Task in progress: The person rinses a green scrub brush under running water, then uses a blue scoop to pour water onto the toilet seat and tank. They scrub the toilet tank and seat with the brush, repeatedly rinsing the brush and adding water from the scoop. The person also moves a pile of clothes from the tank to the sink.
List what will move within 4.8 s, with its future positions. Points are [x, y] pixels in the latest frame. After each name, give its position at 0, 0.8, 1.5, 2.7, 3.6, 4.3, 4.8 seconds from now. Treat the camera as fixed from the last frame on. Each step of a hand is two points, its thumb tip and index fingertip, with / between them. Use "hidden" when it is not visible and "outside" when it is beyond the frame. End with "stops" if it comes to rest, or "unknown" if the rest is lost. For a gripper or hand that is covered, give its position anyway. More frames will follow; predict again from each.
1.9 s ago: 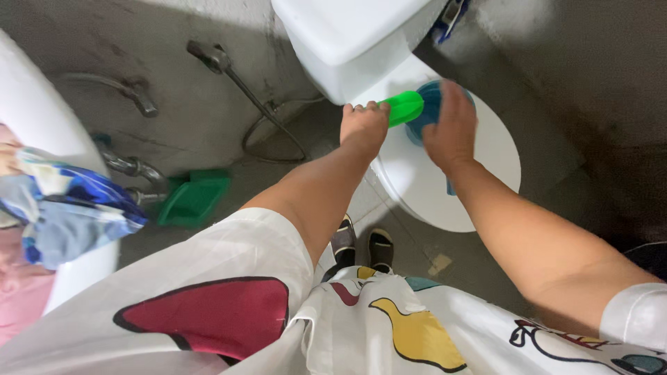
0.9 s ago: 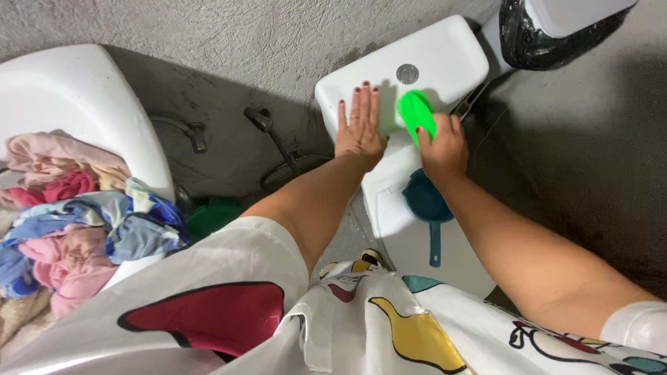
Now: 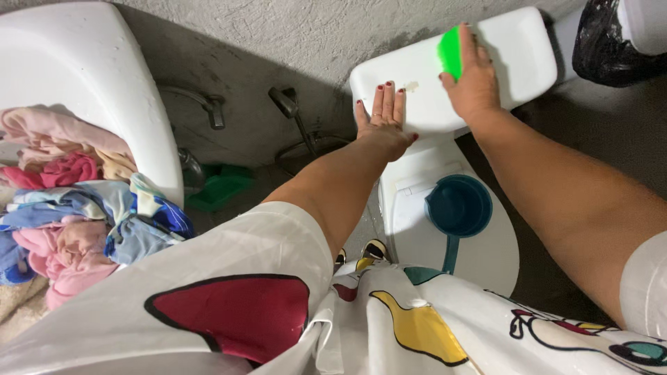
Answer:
green scrub brush: [452, 55] [447, 87] [524, 64] [460, 39] [420, 105] [483, 80] [543, 65]
left hand: [419, 132]/[399, 94] [418, 132]/[399, 91] [419, 134]/[401, 91] [417, 126]/[389, 88] [397, 104]/[385, 69] [423, 135]/[404, 90] [422, 135]/[405, 89]
right hand: [439, 76]/[466, 18] [446, 107]/[470, 56] [502, 87]/[539, 31] [448, 66]/[476, 9] [413, 129]/[421, 76] [471, 103]/[509, 53] [524, 84]/[578, 37]

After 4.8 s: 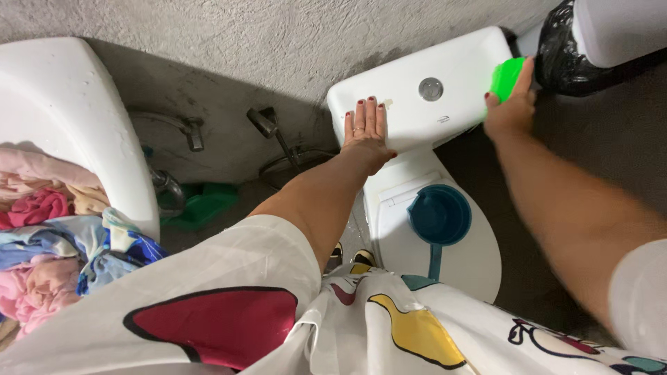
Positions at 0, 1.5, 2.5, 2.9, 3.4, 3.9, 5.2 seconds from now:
green scrub brush: [507, 81] [498, 119] [483, 114] [446, 107] [393, 101] [393, 96] [405, 171]
left hand: [398, 151]/[380, 107] [408, 141]/[381, 109] [402, 145]/[379, 106] [400, 151]/[380, 107] [397, 138]/[385, 97] [397, 165]/[388, 93] [394, 214]/[411, 148]
right hand: [491, 99]/[535, 56] [499, 112]/[536, 129] [470, 135]/[507, 100] [437, 132]/[462, 81] [391, 124]/[395, 73] [383, 125]/[407, 76] [398, 228]/[404, 169]

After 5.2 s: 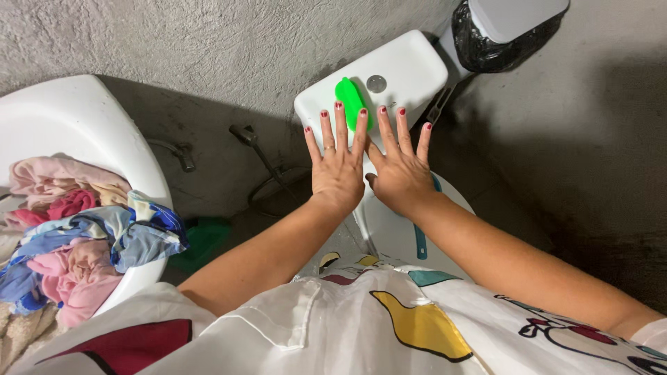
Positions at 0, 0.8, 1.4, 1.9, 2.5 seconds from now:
left hand: [363, 172]/[361, 112] [385, 170]/[398, 132] [380, 137]/[401, 95] [354, 125]/[369, 78] [347, 126]/[356, 74]
right hand: [368, 181]/[360, 130] [387, 178]/[378, 157] [392, 178]/[372, 139] [388, 207]/[386, 161] [395, 288]/[404, 286]

